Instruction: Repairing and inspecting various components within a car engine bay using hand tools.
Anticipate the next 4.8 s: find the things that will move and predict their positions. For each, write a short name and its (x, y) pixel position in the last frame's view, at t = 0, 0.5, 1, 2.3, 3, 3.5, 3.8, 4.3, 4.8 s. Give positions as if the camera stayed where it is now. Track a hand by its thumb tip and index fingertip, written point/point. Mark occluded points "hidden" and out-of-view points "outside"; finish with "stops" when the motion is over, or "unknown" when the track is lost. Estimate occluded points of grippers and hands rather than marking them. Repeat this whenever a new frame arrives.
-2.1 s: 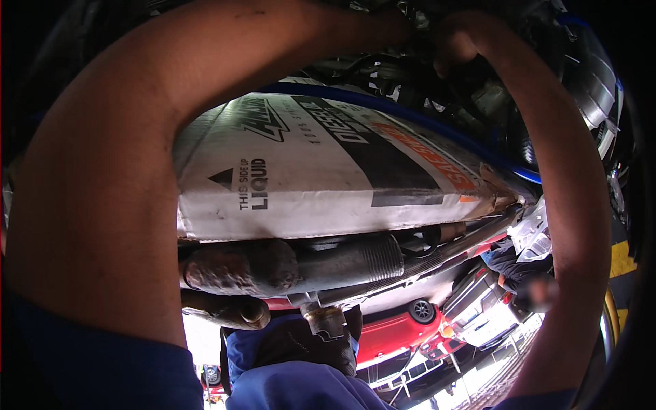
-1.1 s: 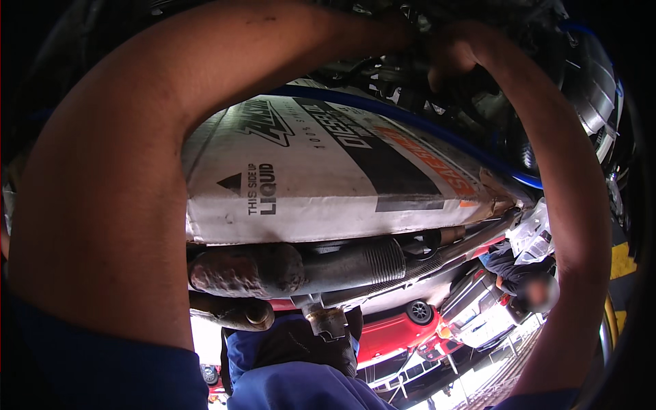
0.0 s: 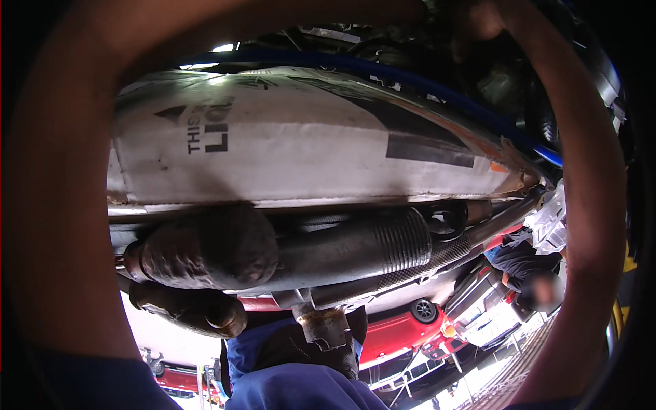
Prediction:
left hand: (412, 27)/(408, 24) (383, 23)/(382, 17) (404, 35)/(402, 26) (400, 31)/(391, 24) (420, 26)/(395, 19) (413, 23)/(396, 11) (410, 20)/(399, 6) (411, 17)/(399, 3) (410, 24)/(404, 5)
right hand: (455, 65)/(466, 47) (446, 62)/(458, 44) (450, 65)/(458, 46) (438, 57)/(449, 46) (439, 56)/(445, 42) (438, 54)/(447, 43) (438, 53)/(446, 42) (442, 57)/(448, 49) (442, 59)/(449, 52)

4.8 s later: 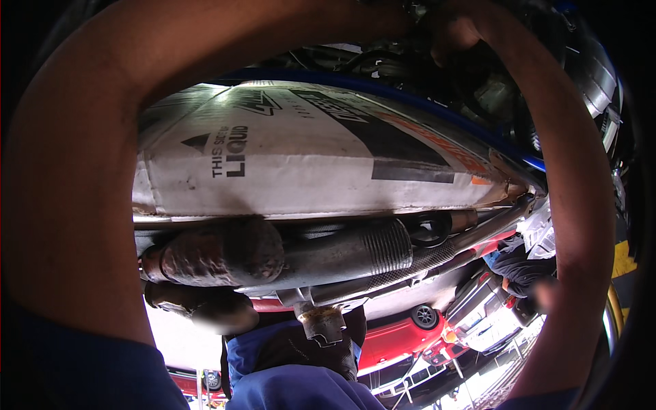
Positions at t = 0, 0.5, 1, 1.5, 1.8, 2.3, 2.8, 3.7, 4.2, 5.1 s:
left hand: (403, 31)/(398, 12) (411, 34)/(394, 13) (401, 33)/(397, 19) (398, 38)/(389, 37) (402, 38)/(385, 36) (396, 36)/(381, 28) (394, 36)/(387, 31) (384, 30)/(380, 28) (384, 31)/(383, 28) (388, 38)/(388, 36)
right hand: (433, 65)/(442, 58) (426, 69)/(432, 54) (433, 78)/(433, 64) (433, 68)/(438, 58) (433, 64)/(440, 59) (431, 59)/(442, 59) (432, 56)/(440, 57) (424, 59)/(421, 47) (433, 63)/(424, 50) (441, 63)/(430, 50)

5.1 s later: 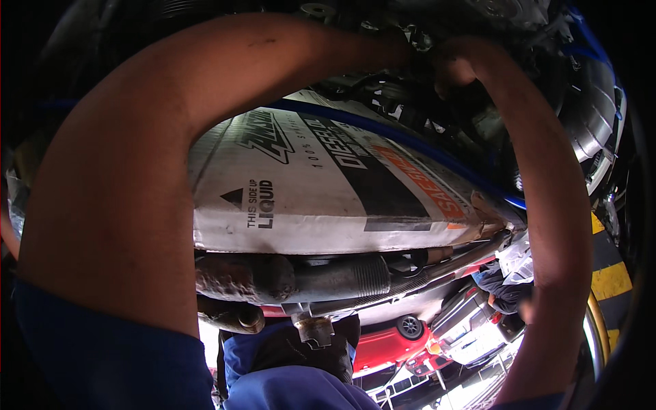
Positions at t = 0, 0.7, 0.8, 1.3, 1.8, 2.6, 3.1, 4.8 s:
left hand: (388, 58)/(389, 56) (391, 58)/(390, 55) (391, 59)/(390, 56) (394, 62)/(395, 57) (404, 59)/(401, 53) (395, 59)/(391, 53) (399, 59)/(395, 55) (423, 290)/(434, 272)
right hand: (438, 91)/(428, 76) (433, 93)/(431, 79) (434, 93)/(433, 77) (452, 97)/(441, 79) (447, 91)/(443, 81) (434, 93)/(440, 79) (434, 96)/(437, 78) (449, 305)/(465, 287)

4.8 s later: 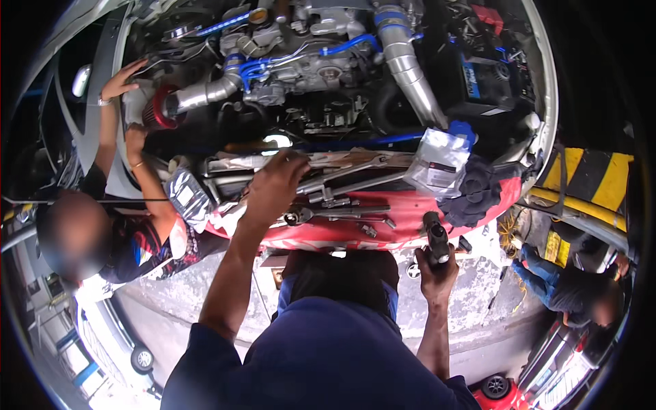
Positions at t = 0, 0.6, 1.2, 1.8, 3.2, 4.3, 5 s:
cordless ratchet with black handle: (436, 238) (401, 203) outside hidden hidden hidden hidden
black rag: (474, 193) (474, 193) (474, 193) hidden (490, 191) (323, 122) (351, 120)
left hand: (307, 166)/(305, 157) (278, 215)/(280, 201) (261, 219)/(257, 207) (235, 230)/(232, 220) (291, 246)/(289, 235) (230, 147)/(225, 155) (243, 138)/(241, 141)
right hand: (418, 250)/(434, 237) (392, 221)/(405, 199) outside outside (476, 197)/(490, 192) (327, 123)/(331, 117) (360, 117)/(369, 112)

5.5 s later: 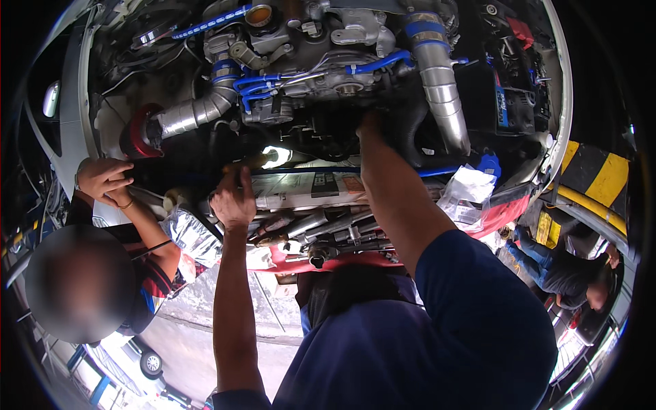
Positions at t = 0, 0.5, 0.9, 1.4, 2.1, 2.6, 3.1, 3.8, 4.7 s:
black rag: (357, 121) (404, 86) (376, 116) (365, 110) (353, 116) (364, 112) (360, 120) (531, 244) (500, 236)
left hand: (244, 170)/(239, 170) (257, 143)/(253, 141) (264, 158)/(257, 158) (249, 166)/(241, 167) (252, 162)/(247, 164) (256, 159)/(248, 158) (254, 159)/(247, 157) (295, 163)/(290, 149) (248, 251)/(250, 249)
right hand: (360, 116)/(367, 110) (411, 69)/(413, 63) (381, 103)/(380, 96) (364, 104)/(361, 99) (360, 117)/(358, 112) (364, 127)/(363, 123) (365, 124)/(367, 119) (532, 236)/(540, 232) (383, 264)/(380, 257)

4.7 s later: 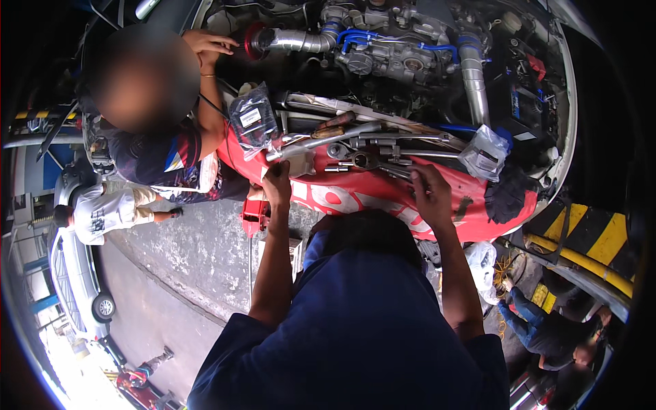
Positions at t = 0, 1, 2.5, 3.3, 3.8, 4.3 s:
small clear parts bag with barcode label: (296, 161) (359, 173) (398, 190) (389, 188) (395, 184) (409, 203)
left hand: (287, 160)/(286, 165) (350, 168)/(359, 161) (390, 197)/(391, 177) (385, 196)/(381, 186) (387, 192)/(388, 184) (404, 205)/(410, 205)
right hand: (415, 174)/(414, 167) (374, 197)/(391, 177) (420, 191)/(398, 184) (386, 202)/(390, 202) (396, 196)/(398, 196) (413, 205)/(422, 200)

